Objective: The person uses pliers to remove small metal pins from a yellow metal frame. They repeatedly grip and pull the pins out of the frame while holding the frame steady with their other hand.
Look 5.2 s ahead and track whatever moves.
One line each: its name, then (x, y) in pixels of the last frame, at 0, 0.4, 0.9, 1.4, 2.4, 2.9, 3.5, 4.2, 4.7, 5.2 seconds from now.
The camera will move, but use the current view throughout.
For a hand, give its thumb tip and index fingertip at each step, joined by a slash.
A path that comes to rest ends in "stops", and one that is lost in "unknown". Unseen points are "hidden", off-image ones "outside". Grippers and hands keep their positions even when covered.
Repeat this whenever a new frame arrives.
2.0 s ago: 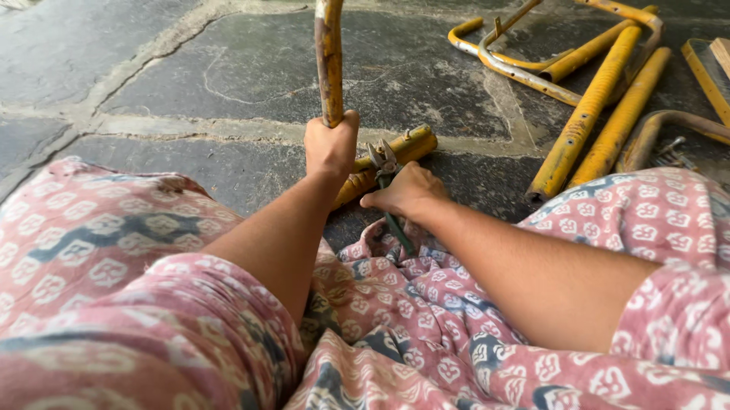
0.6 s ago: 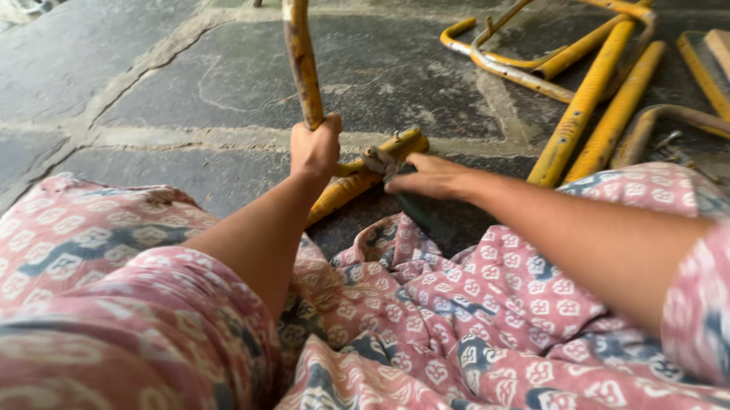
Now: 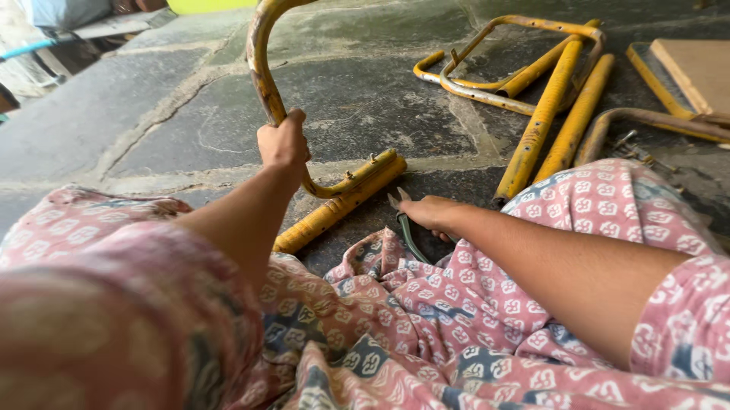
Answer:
green-handled pliers: (405, 221) (380, 197) (372, 198) (341, 209) (353, 210) (382, 207) (381, 206) (396, 207) (418, 212) (391, 187)
yellow metal frame with curved tubes pinned to a straight bar: (303, 231) (289, 201) (310, 195) (305, 200) (309, 199) (319, 199) (318, 204) (311, 201) (322, 196) (323, 193)
left hand: (297, 117)/(293, 131) (293, 84)/(289, 98) (308, 97)/(305, 117) (315, 100)/(311, 119) (319, 100)/(318, 118) (319, 100)/(317, 117) (326, 102)/(323, 119) (322, 106)/(317, 122) (327, 103)/(323, 118) (328, 103)/(325, 120)
right hand: (397, 206)/(419, 227) (377, 215)/(391, 191) (361, 210)/(368, 204) (349, 202)/(349, 212) (364, 214)/(370, 223) (375, 194)/(381, 206) (373, 197)/(373, 212) (391, 193)/(402, 210) (408, 202)/(410, 206) (388, 216)/(404, 185)

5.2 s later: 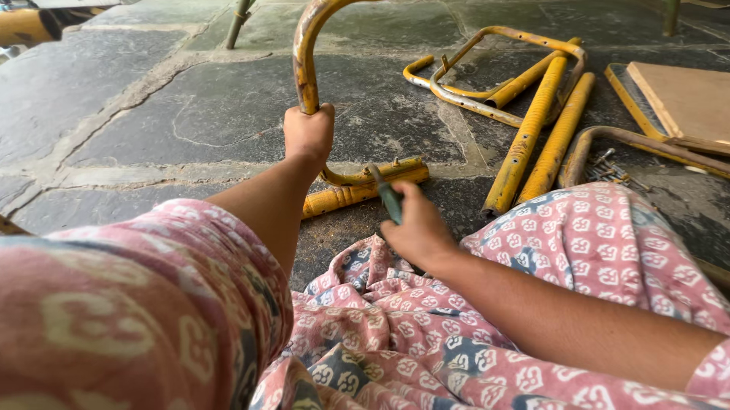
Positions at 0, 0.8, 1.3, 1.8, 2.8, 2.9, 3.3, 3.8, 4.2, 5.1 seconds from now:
green-handled pliers: (389, 198) (373, 215) (416, 199) (353, 216) (410, 226) (411, 225) (407, 224) (413, 224) (415, 230) (427, 226)
yellow metal frame with curved tubes pinned to a straight bar: (318, 203) (311, 208) (317, 207) (296, 207) (304, 214) (306, 214) (310, 215) (293, 223) (284, 228) (313, 209)
left hand: (325, 110)/(322, 128) (331, 113)/(328, 129) (327, 110)/(323, 128) (327, 111)/(324, 128) (318, 110)/(317, 127) (314, 112)/(313, 129) (314, 118)/(312, 135) (308, 123)/(305, 138) (301, 123)/(296, 139) (266, 168)/(270, 135)
right hand: (385, 227)/(401, 196) (395, 204)/(386, 203) (414, 188)/(408, 190) (377, 207)/(369, 206) (423, 227)/(426, 237) (426, 230)/(433, 237) (406, 230)/(437, 218) (417, 217)/(422, 223) (415, 237)/(426, 239) (331, 51)/(351, 75)

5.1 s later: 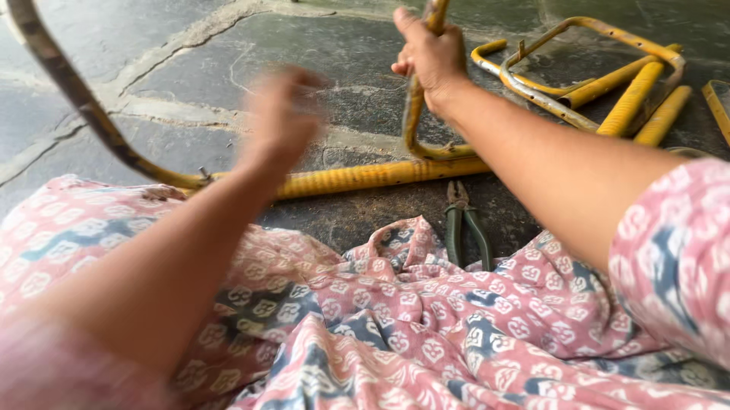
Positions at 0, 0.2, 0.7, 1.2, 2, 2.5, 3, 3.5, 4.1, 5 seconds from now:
green-handled pliers: (461, 216) (461, 216) (434, 220) (432, 216) (270, 197) (282, 188) (228, 146) (222, 141) (226, 137) (220, 134)
yellow metal frame with curved tubes pinned to a straight bar: (342, 179) (380, 166) (365, 156) (370, 161) (315, 185) (325, 180) (327, 181) (323, 181) (345, 174) (319, 180)
left hand: (306, 126)/(317, 93) (190, 65)/(127, 47) (196, 67)/(194, 91) (201, 85)/(202, 106) (200, 84)/(205, 110) stops
right hand: (400, 17)/(414, 48) (457, 12)/(471, 40) (447, 217)/(462, 211) (454, 208)/(449, 205) (353, 112)/(333, 137) (341, 150)/(356, 135) (281, 113)/(296, 63) (269, 79)/(292, 78) (274, 86)/(283, 49) (271, 76)/(269, 65)

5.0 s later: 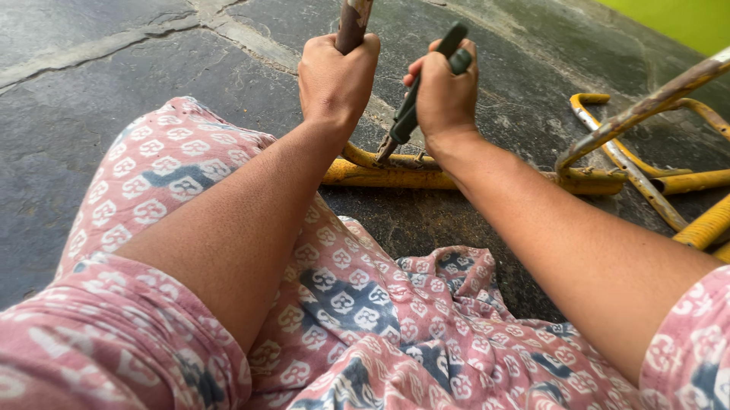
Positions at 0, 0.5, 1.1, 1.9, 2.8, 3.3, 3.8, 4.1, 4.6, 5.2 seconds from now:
green-handled pliers: (411, 107) (413, 109) (411, 108) (408, 113) (402, 110) (394, 110) (403, 106) stops
yellow metal frame with curved tubes pinned to a straight bar: (433, 178) (458, 171) (454, 171) (459, 164) (429, 174) (413, 173) (440, 175) (438, 177) (425, 173) (418, 173)
left hand: (366, 44)/(361, 74) (371, 44)/(365, 76) (378, 42)/(373, 69) (374, 48)/(368, 75) (385, 64)/(370, 73) (382, 53)/(369, 71) (378, 68)/(369, 73) (382, 70)/(372, 75) (383, 68)/(370, 75) (384, 62)/(370, 74)
right hand: (428, 61)/(430, 50) (436, 66)/(417, 42) (428, 40)/(415, 20) (458, 28)/(411, 54) (442, 13)/(471, 30) (386, 41)/(437, 44) (422, 33)/(442, 46) (416, 61)/(448, 58) (395, 30)/(446, 51) (399, 43)/(444, 53)

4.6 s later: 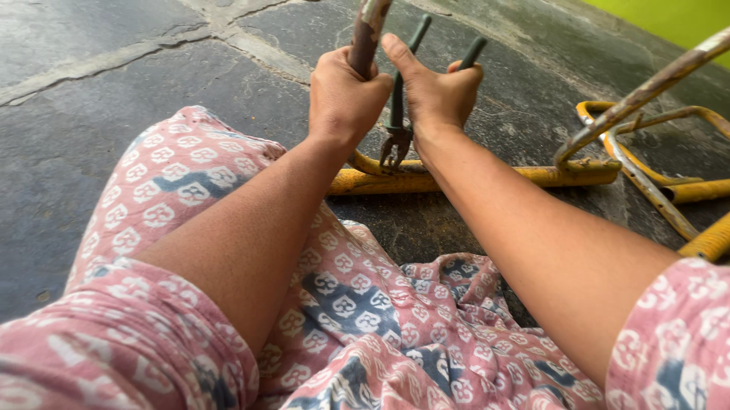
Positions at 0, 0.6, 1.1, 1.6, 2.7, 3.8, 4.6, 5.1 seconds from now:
green-handled pliers: (398, 116) (400, 120) (413, 119) (421, 110) (408, 115) (407, 115) (410, 116) (407, 110)
yellow metal frame with curved tubes pinned to a straight bar: (424, 181) (417, 181) (450, 185) (463, 179) (478, 178) (488, 185) (465, 181) (479, 174)
right hand: (395, 42)/(445, 61) (399, 54)/(443, 63) (407, 71)/(439, 79) (421, 71)/(427, 49) (422, 95)/(393, 64) (418, 95)/(398, 70) (423, 95)/(396, 67) (430, 80)/(384, 72)

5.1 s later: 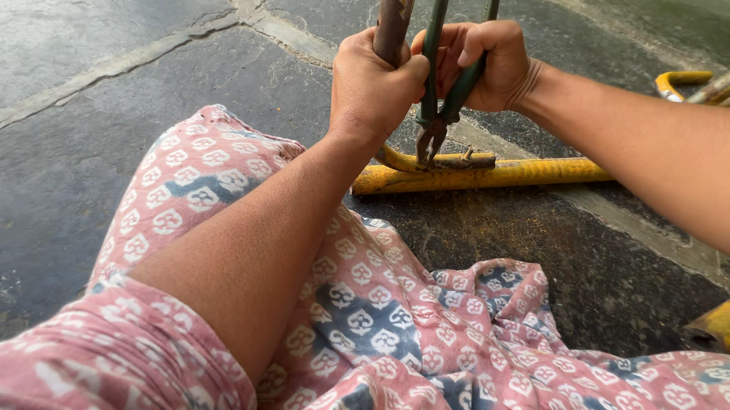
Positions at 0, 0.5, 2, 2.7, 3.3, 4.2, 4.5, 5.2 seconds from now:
green-handled pliers: (439, 98) (480, 160) (435, 215) (510, 119) (453, 113) (438, 100) (443, 107) (444, 107)
yellow metal frame with curved tubes pinned to a straight bar: (525, 172) (450, 181) (524, 180) (520, 181) (499, 185) (517, 173) (520, 180) (515, 182)
right hand: (467, 61)/(413, 54) (466, 181)/(465, 174) (436, 233)/(446, 215) (567, 61)/(564, 90) (468, 54)/(484, 56) (455, 54)/(415, 38) (455, 63)/(433, 76) (427, 34)/(438, 47)

